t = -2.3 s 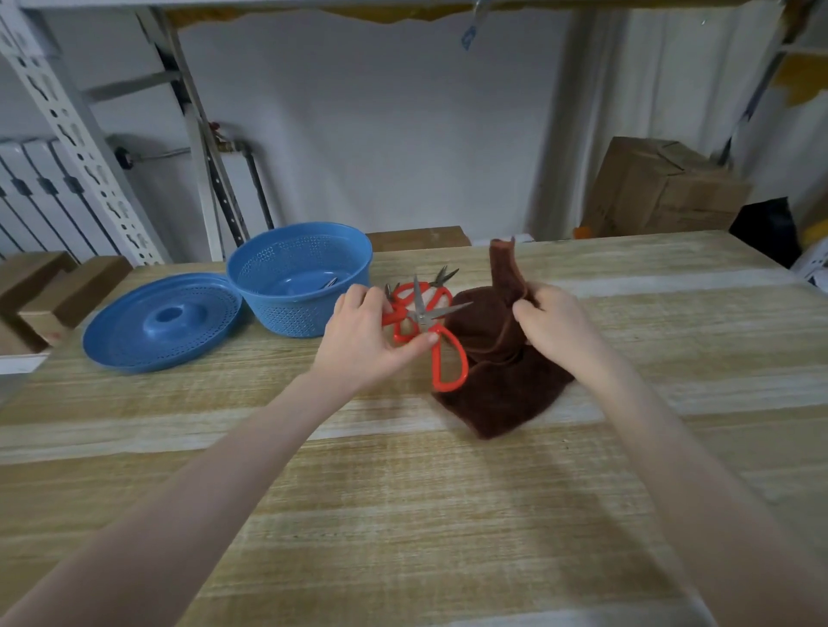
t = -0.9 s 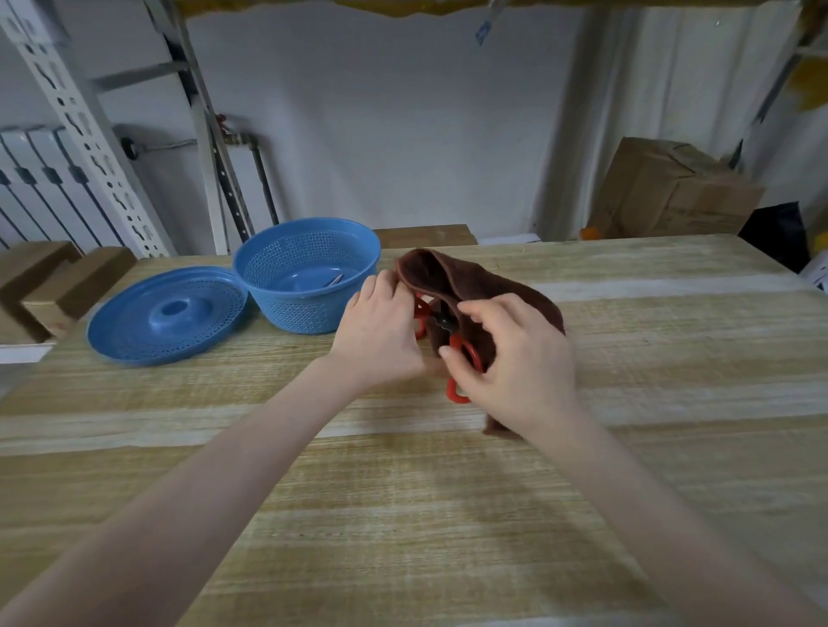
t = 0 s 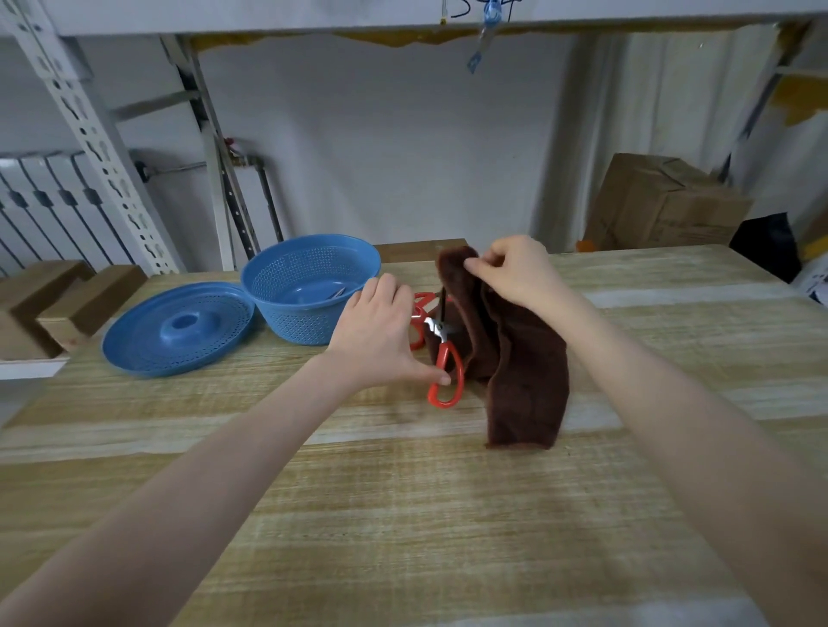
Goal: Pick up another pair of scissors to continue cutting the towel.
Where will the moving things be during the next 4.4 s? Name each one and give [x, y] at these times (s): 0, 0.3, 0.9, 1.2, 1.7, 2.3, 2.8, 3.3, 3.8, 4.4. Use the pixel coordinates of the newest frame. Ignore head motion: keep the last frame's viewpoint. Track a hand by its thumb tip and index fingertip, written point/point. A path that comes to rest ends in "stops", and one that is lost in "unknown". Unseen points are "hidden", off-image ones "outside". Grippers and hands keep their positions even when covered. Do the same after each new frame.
red-handled scissors: [437, 332] [428, 317] [447, 333] [450, 333] [460, 340] [457, 338] [450, 336] [449, 337] [455, 337] [450, 347]
dark brown towel: [514, 352] [534, 339] [516, 371] [514, 369] [517, 368] [519, 381] [522, 388] [522, 388] [518, 386] [513, 387]
left hand: [453, 379]/[406, 310] [444, 362]/[389, 305] [460, 372]/[407, 307] [466, 366]/[412, 302] [470, 377]/[422, 309] [469, 363]/[418, 305] [457, 360]/[412, 314] [457, 353]/[412, 313] [459, 351]/[417, 303] [464, 355]/[415, 309]
right hand: [469, 261]/[483, 277] [560, 239]/[574, 241] [453, 297]/[449, 305] [437, 322]/[446, 314] [443, 324]/[458, 335] [440, 297]/[457, 329] [439, 310]/[461, 333] [440, 309]/[463, 333] [430, 305]/[457, 328] [434, 325]/[457, 338]

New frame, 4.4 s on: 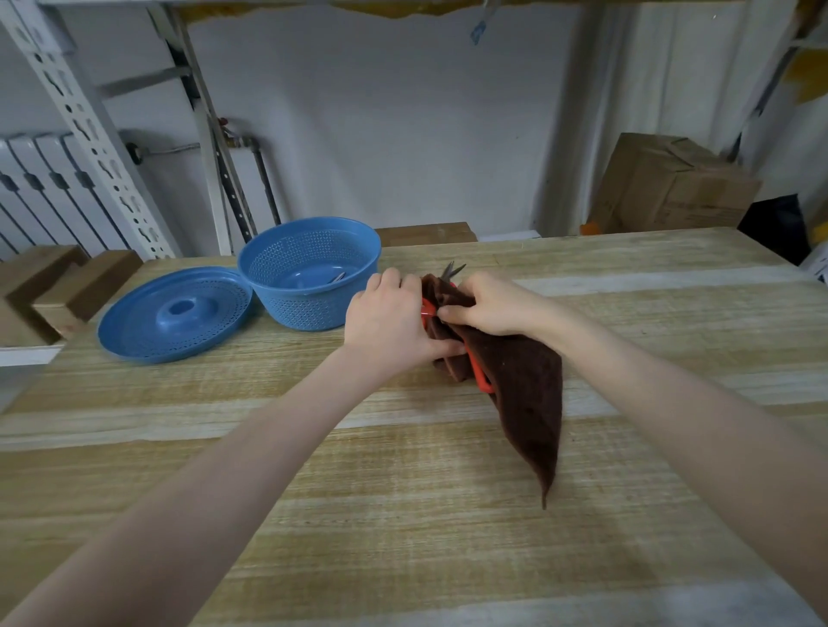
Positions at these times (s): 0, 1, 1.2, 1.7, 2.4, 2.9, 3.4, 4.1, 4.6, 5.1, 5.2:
red-handled scissors: [453, 332] [440, 320] [440, 323] [452, 322] [444, 316] [448, 318] [443, 319] [439, 317] [447, 321] [449, 325] [442, 330]
dark brown towel: [517, 372] [508, 379] [507, 377] [514, 377] [497, 361] [501, 372] [496, 372] [488, 362] [495, 377] stops
left hand: [467, 340]/[416, 293] [448, 334]/[400, 299] [450, 340]/[402, 301] [465, 350]/[419, 297] [459, 345]/[404, 298] [466, 344]/[412, 293] [461, 344]/[405, 297] [453, 353]/[400, 296] [466, 356]/[414, 293] [464, 360]/[410, 303] [459, 360]/[407, 306]
right hand: [436, 310]/[460, 322] [443, 317]/[454, 323] [453, 317]/[456, 328] [458, 326]/[460, 323] [466, 254]/[460, 289] [453, 312]/[468, 315] [447, 313]/[455, 323] [451, 265]/[453, 304] [454, 325]/[445, 329] [433, 303]/[453, 319] [438, 316]/[445, 325]

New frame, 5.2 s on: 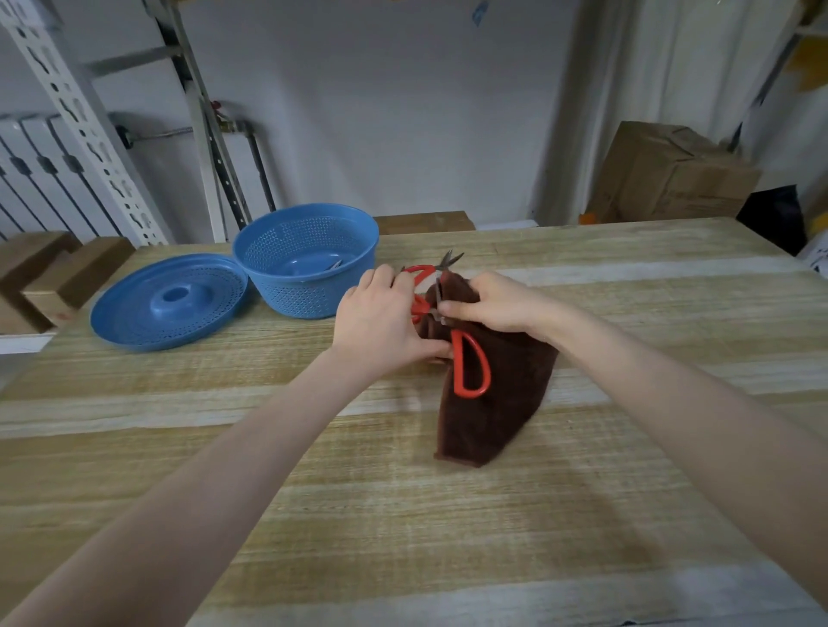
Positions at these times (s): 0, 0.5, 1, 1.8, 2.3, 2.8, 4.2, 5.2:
red-handled scissors: [441, 318] [422, 311] [405, 305] [447, 333] [462, 350] [464, 334] [449, 333] [441, 330]
dark brown towel: [498, 370] [475, 366] [481, 372] [494, 332] [498, 328] [492, 320] stops
left hand: [459, 348]/[406, 294] [442, 336]/[380, 310] [427, 325]/[369, 309] [463, 356]/[400, 331] [468, 385]/[417, 346] [452, 328]/[466, 354] [423, 313]/[440, 323] [407, 311]/[429, 320]
right hand: [437, 304]/[444, 314] [471, 303]/[467, 307] [470, 343]/[483, 338] [488, 341]/[468, 336] [468, 346]/[457, 356] [475, 337]/[464, 344] [461, 334]/[446, 337] [463, 322]/[444, 333]

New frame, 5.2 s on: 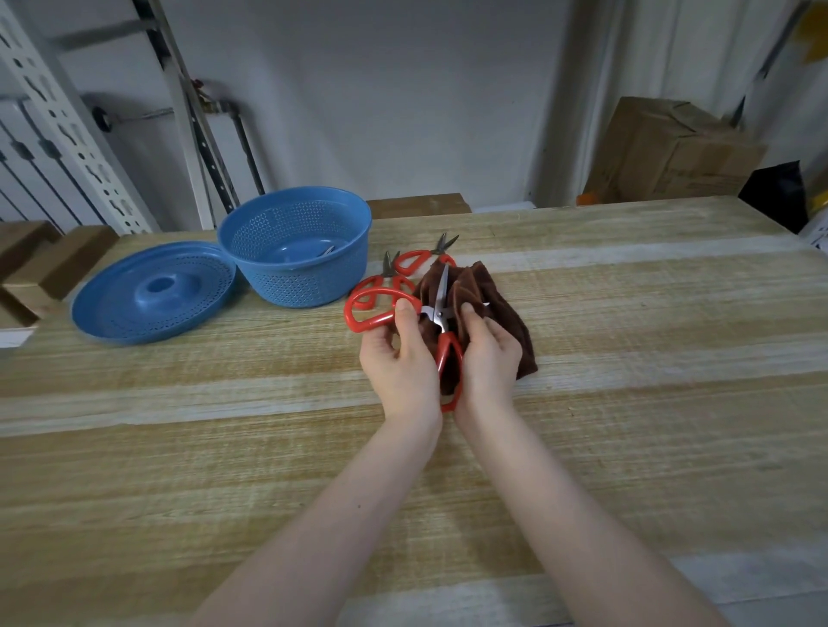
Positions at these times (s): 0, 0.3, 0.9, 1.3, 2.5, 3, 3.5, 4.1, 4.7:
red-handled scissors: [437, 318] [436, 318] [439, 313] [448, 314] [436, 319] [414, 336] [426, 338] [433, 345] [448, 345]
dark brown towel: [486, 308] [482, 307] [483, 304] [490, 310] [476, 312] [466, 343] [470, 341] [470, 345] [478, 345]
left hand: [401, 299]/[425, 309] [402, 298]/[427, 304] [405, 295]/[432, 309] [412, 297]/[437, 312] [406, 307]/[438, 326] [387, 299]/[404, 328] [399, 297]/[409, 332] [408, 305]/[412, 345] [424, 305]/[435, 340]
right hand: [461, 310]/[441, 321] [447, 309]/[434, 320] [445, 310]/[433, 325] [469, 304]/[452, 315] [457, 314]/[450, 324] [462, 326]/[456, 347] [454, 351]/[463, 370] [446, 355]/[439, 357] [456, 354]/[451, 358]

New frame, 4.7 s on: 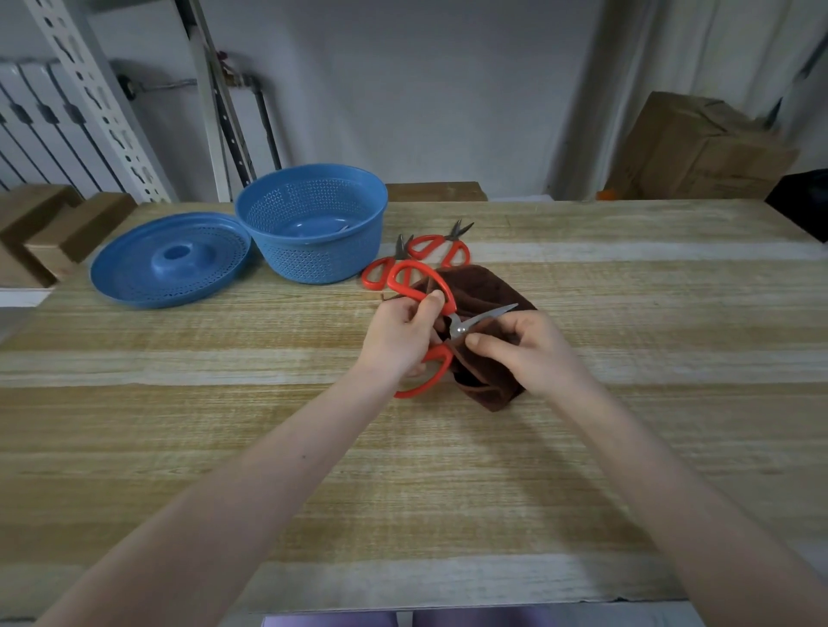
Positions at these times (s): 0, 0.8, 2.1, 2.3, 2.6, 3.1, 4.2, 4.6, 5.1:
red-handled scissors: [457, 328] [443, 312] [448, 301] [442, 305] [444, 302] [444, 307] [429, 299] [442, 296] [445, 300]
left hand: [436, 286]/[444, 322] [423, 277]/[430, 314] [426, 266]/[439, 296] [421, 270]/[431, 303] [423, 268]/[430, 305] [422, 269]/[431, 305] [405, 260]/[416, 296] [419, 257]/[422, 300] [424, 258]/[425, 301]
right hand: [464, 337]/[459, 341] [473, 305]/[456, 327] [457, 305]/[449, 298] [455, 302]/[447, 308] [456, 303]/[451, 311] [446, 309]/[461, 328] [471, 310]/[470, 297] [474, 300]/[486, 328] [473, 310]/[475, 327]

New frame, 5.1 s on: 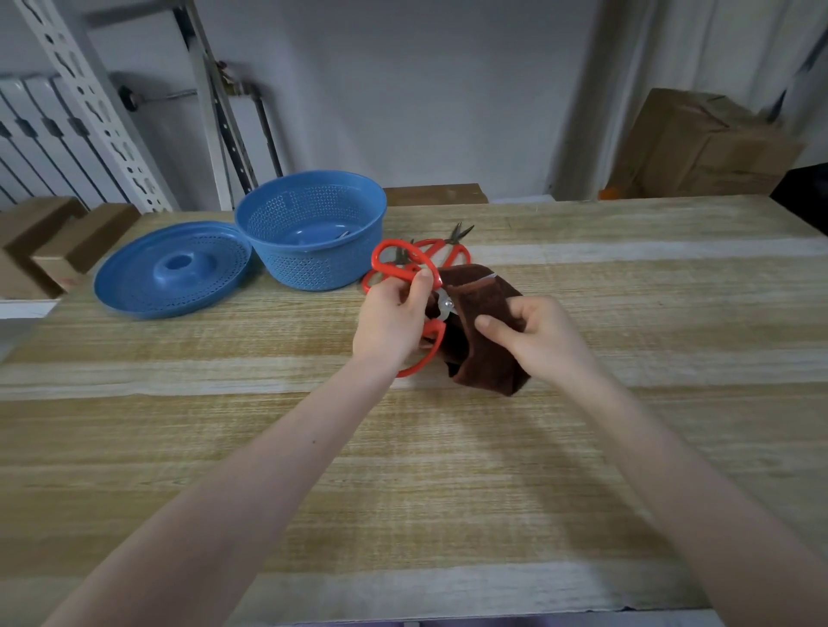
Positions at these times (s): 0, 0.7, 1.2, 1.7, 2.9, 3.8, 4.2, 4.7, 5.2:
red-handled scissors: [444, 305] [408, 293] [419, 295] [440, 287] [457, 302] [457, 308] [401, 292] [419, 290] [432, 291]
dark brown towel: [481, 331] [493, 318] [487, 317] [480, 334] [487, 336] [487, 338] [496, 325] [451, 340] [457, 352]
left hand: [422, 263]/[424, 306] [384, 258]/[399, 291] [394, 257]/[410, 287] [427, 249]/[435, 278] [435, 258]/[443, 295] [429, 269]/[440, 304] [377, 252]/[391, 285] [415, 265]/[408, 303] [426, 263]/[428, 296]
right hand: [473, 315]/[475, 332] [511, 295]/[509, 315] [511, 278]/[488, 301] [444, 290]/[453, 309] [468, 308]/[457, 305] [468, 307]/[465, 326] [550, 258]/[533, 285] [441, 271]/[436, 277] [436, 290]/[444, 294]

